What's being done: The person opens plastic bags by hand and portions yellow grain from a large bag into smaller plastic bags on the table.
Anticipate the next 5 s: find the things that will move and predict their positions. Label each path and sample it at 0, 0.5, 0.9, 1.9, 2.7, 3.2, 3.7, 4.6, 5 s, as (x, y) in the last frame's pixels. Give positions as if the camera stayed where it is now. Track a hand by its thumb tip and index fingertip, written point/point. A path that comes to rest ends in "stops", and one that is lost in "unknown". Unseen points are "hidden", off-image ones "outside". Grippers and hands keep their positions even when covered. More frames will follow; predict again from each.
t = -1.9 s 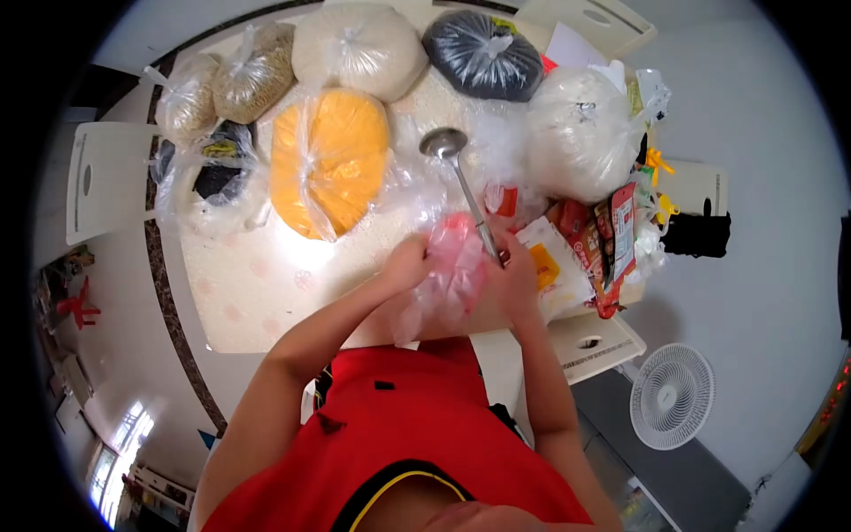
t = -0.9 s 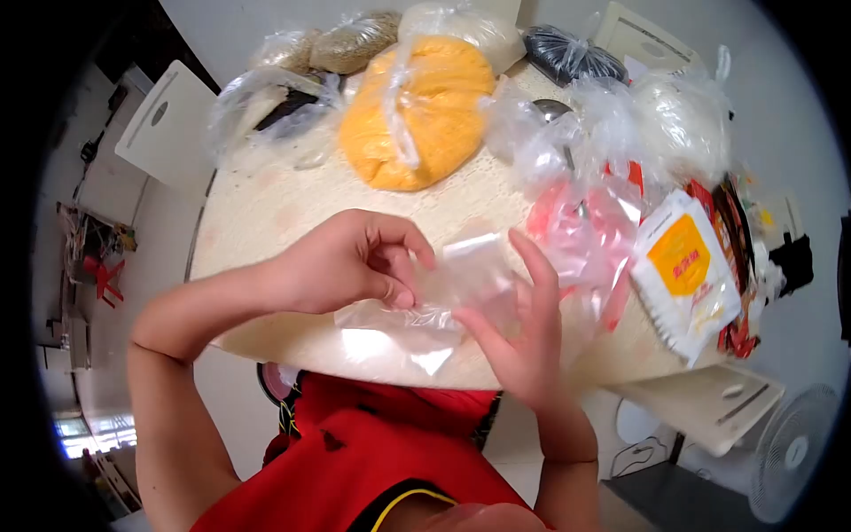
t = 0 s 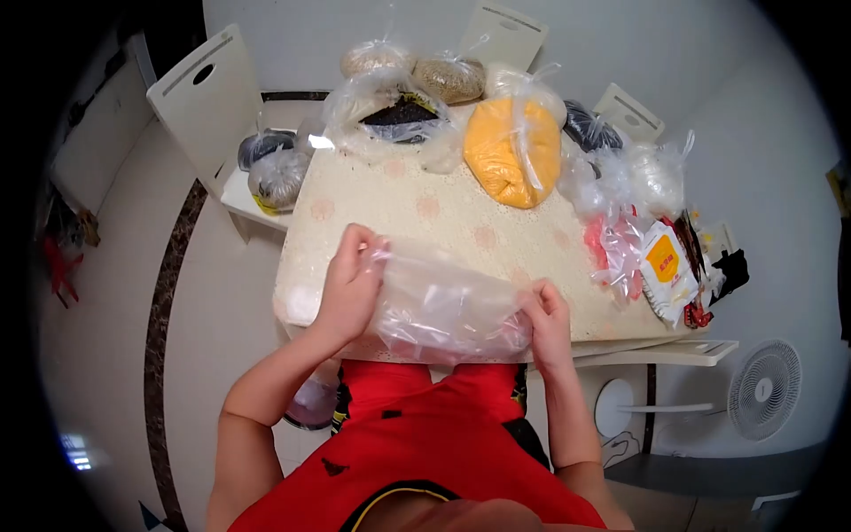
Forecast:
large plastic bag of yellow grain: (512, 150) (512, 150) (512, 150) (515, 154) (489, 209) (486, 198) (522, 210) (525, 193) (522, 206)
small clear plastic bag: (445, 309) (489, 290) (545, 279) (590, 290) (518, 239) (532, 235) (603, 276) (610, 205) (598, 288)
left hand: (382, 242)/(380, 261) (469, 234)/(470, 214) (511, 302)/(535, 251) (533, 117)/(524, 115) (541, 162)/(532, 158) (522, 109)/(522, 120) (496, 130)/(488, 150) (466, 125)/(471, 120) (484, 243)/(455, 201)
right hand: (523, 308)/(525, 299) (523, 242)/(519, 229) (599, 247)/(611, 235) (620, 292)/(618, 289) (539, 181)/(542, 168) (554, 166)/(557, 180) (638, 208)/(630, 204) (630, 155)/(653, 107) (618, 251)/(664, 200)

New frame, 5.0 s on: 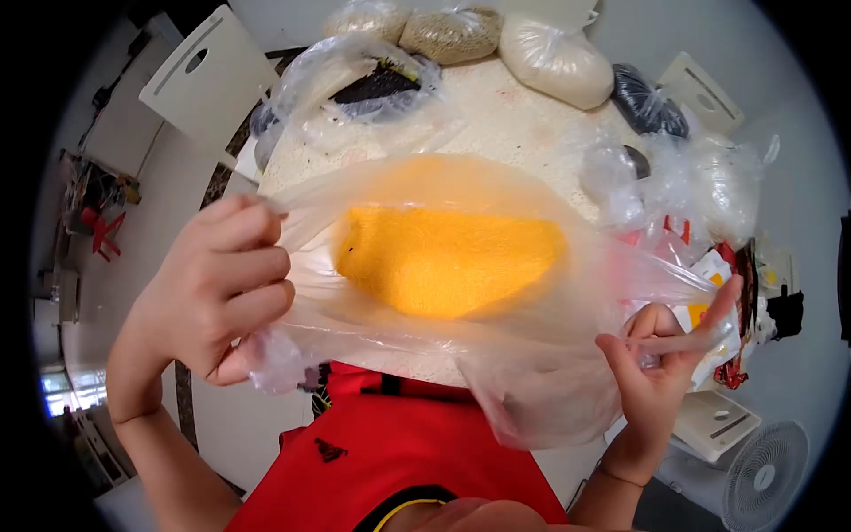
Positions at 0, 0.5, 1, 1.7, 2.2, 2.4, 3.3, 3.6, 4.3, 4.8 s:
large plastic bag of yellow grain: (445, 253) (436, 241) (457, 254) (528, 238) (489, 256) (481, 262) (402, 240) (371, 237) (424, 246) (458, 237)
small clear plastic bag: (545, 392) (495, 427) (482, 427) (502, 424) (501, 430) (500, 424) (683, 282) (715, 331) (657, 354) (662, 330)
left hand: (290, 361)/(260, 298) (302, 280)/(317, 165) (333, 241)/(308, 155) (468, 155)/(494, 101) (361, 293)/(327, 136) (358, 297)/(333, 142) (312, 276)/(319, 136) (304, 278)/(311, 149) (318, 262)/(333, 172) (353, 219)/(377, 120)
right hand: (605, 340)/(717, 268) (607, 329)/(682, 303) (569, 357)/(573, 348) (583, 346)/(581, 325) (600, 346)/(594, 312) (610, 333)/(599, 295) (594, 234)/(608, 154) (594, 223)/(588, 107) (616, 283)/(663, 211) (633, 272)/(673, 211)

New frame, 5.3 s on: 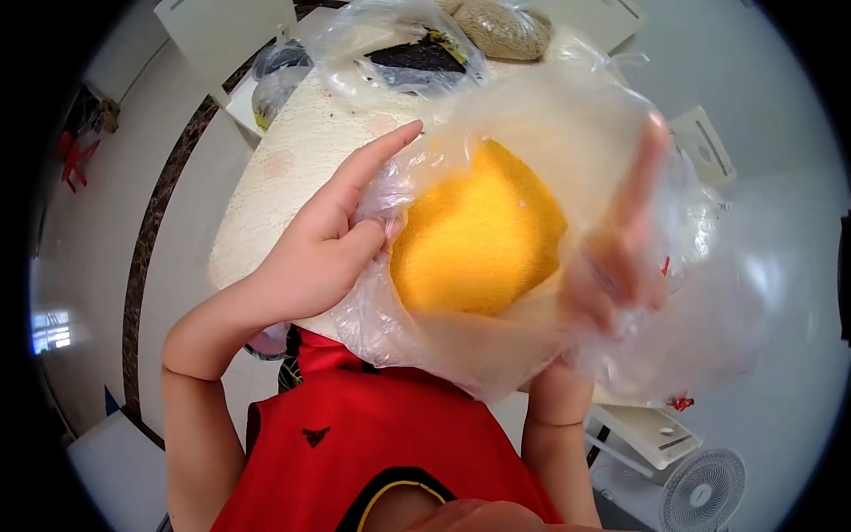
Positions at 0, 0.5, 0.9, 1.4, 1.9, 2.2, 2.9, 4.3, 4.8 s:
large plastic bag of yellow grain: (476, 230) (480, 240) (520, 248) (513, 246) (473, 227) (481, 230) (428, 236) (465, 244) (504, 341)
small clear plastic bag: (698, 326) (686, 347) (676, 341) (674, 343) (705, 351) (687, 332) (584, 339) (550, 292) (598, 321)
left hand: (382, 225)/(413, 128) (384, 229)/(417, 137) (522, 175)/(532, 124) (479, 189)/(498, 134) (398, 170)/(412, 125) (400, 166)/(418, 134) (419, 59)/(424, 63) unknown
right hand: (643, 241)/(654, 157) (677, 303)/(693, 218) (680, 334)/(702, 253) (683, 339)/(703, 261) (686, 300)/(691, 200) (695, 307)/(708, 206) (635, 310)/(712, 220) (629, 200)/(631, 178) (657, 245)/(684, 234)

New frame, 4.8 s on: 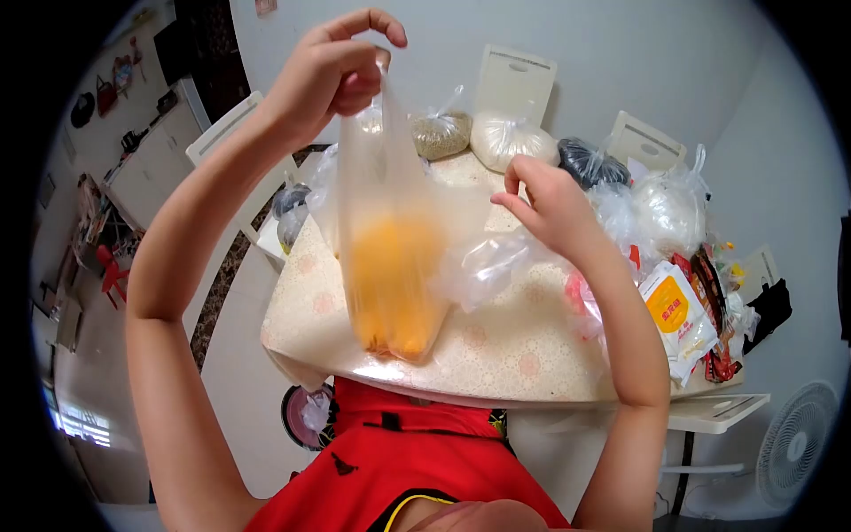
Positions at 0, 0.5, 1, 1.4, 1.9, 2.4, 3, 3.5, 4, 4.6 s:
large plastic bag of yellow grain: (391, 259) (389, 269) (390, 283) (394, 303) (405, 293) stops
small clear plastic bag: (489, 266) (498, 295) (463, 292) (464, 288) (525, 219) (493, 219) (509, 204) (499, 216) (436, 224) (422, 214)
left hand: (373, 66)/(400, 43) (370, 132)/(389, 88) (372, 196)/(370, 109) (423, 240)/(421, 208) (394, 229)/(401, 214) (481, 187)/(466, 186) (467, 170)/(473, 152) (465, 176)/(464, 177) (394, 216)/(402, 213) (361, 163)/(379, 172)
right hand: (496, 200)/(510, 183) (468, 250)/(478, 187) (433, 218)/(423, 216) (405, 234)/(413, 216) (541, 211)/(559, 191) (510, 227)/(508, 209) (551, 248)/(567, 230) (545, 247)/(549, 245) (478, 255)/(490, 251) (484, 241)/(493, 222)

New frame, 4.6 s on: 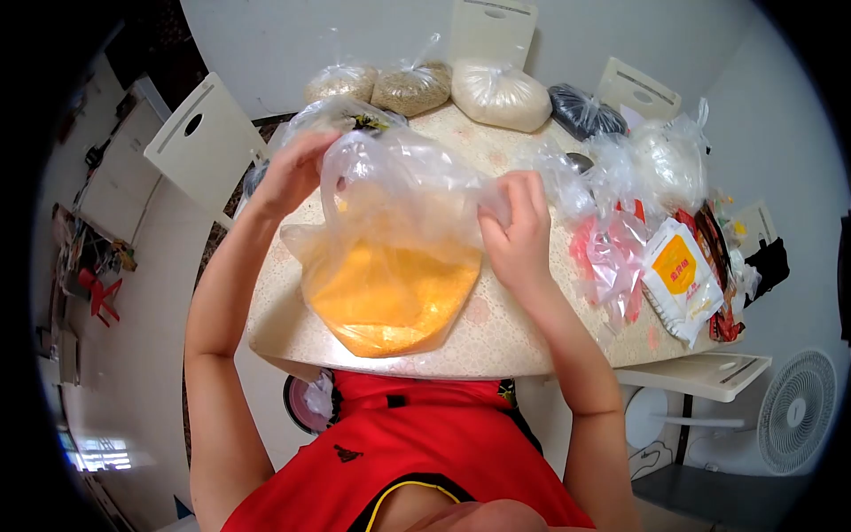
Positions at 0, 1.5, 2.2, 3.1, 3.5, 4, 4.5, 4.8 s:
small clear plastic bag: (410, 186) (393, 165) (470, 158) (435, 179) (471, 169) (442, 170) (447, 167) (442, 174)
left hand: (328, 133)/(351, 140) (322, 190)/(319, 186) (415, 108)/(391, 154) (374, 162)/(368, 148) (408, 142)/(405, 156) (357, 138)/(372, 118) (428, 262)/(415, 189) (396, 237)/(397, 201)
right hand: (487, 213)/(497, 189) (479, 177)/(487, 149) (528, 149)/(546, 135) (455, 209)/(447, 189) (479, 221)/(457, 215) (497, 166)/(503, 165) (474, 159)/(495, 154) (488, 183)/(513, 173)

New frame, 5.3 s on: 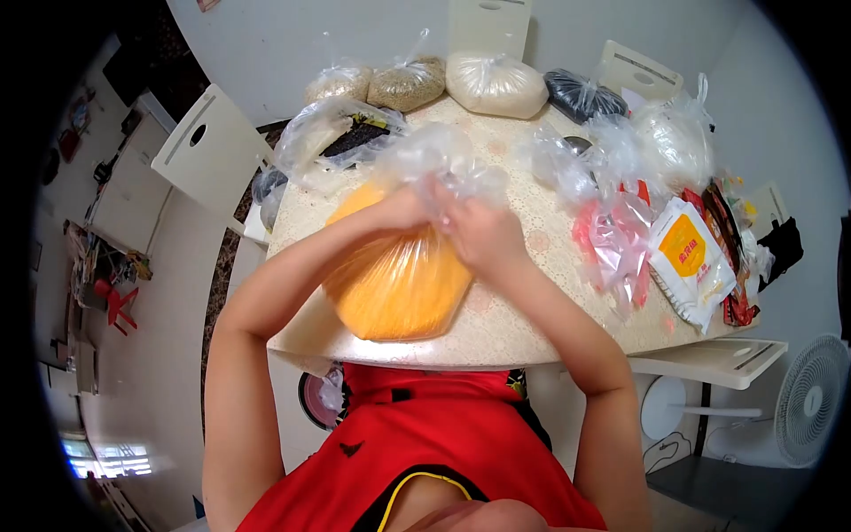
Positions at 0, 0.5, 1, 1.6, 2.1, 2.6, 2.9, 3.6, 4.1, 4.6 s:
large plastic bag of yellow grain: (398, 270) (385, 272) (380, 272) (373, 271) (385, 279) (437, 252) (475, 236) (473, 239) (497, 195) (503, 155)
small clear plastic bag: (441, 162) (414, 232) (389, 236) (383, 234) (412, 231) (469, 181) (508, 172) (508, 175) (522, 143) (532, 109)
left hand: (441, 211)/(460, 187) (413, 184)/(415, 178) (331, 276)/(339, 246) (324, 209)/(327, 210) (321, 269)/(325, 224) (409, 201)/(393, 180) (438, 186)/(430, 172) (442, 217)/(426, 180) (481, 133)/(478, 128) (487, 77)/(493, 90)
right hand: (435, 225)/(430, 179) (407, 331)/(394, 293) (400, 337)/(389, 297) (400, 336)/(388, 295) (397, 334)/(384, 291) (492, 261)/(499, 231) (534, 255)/(541, 234) (477, 299)/(500, 250) (564, 182)/(562, 177) (592, 110)/(580, 114)

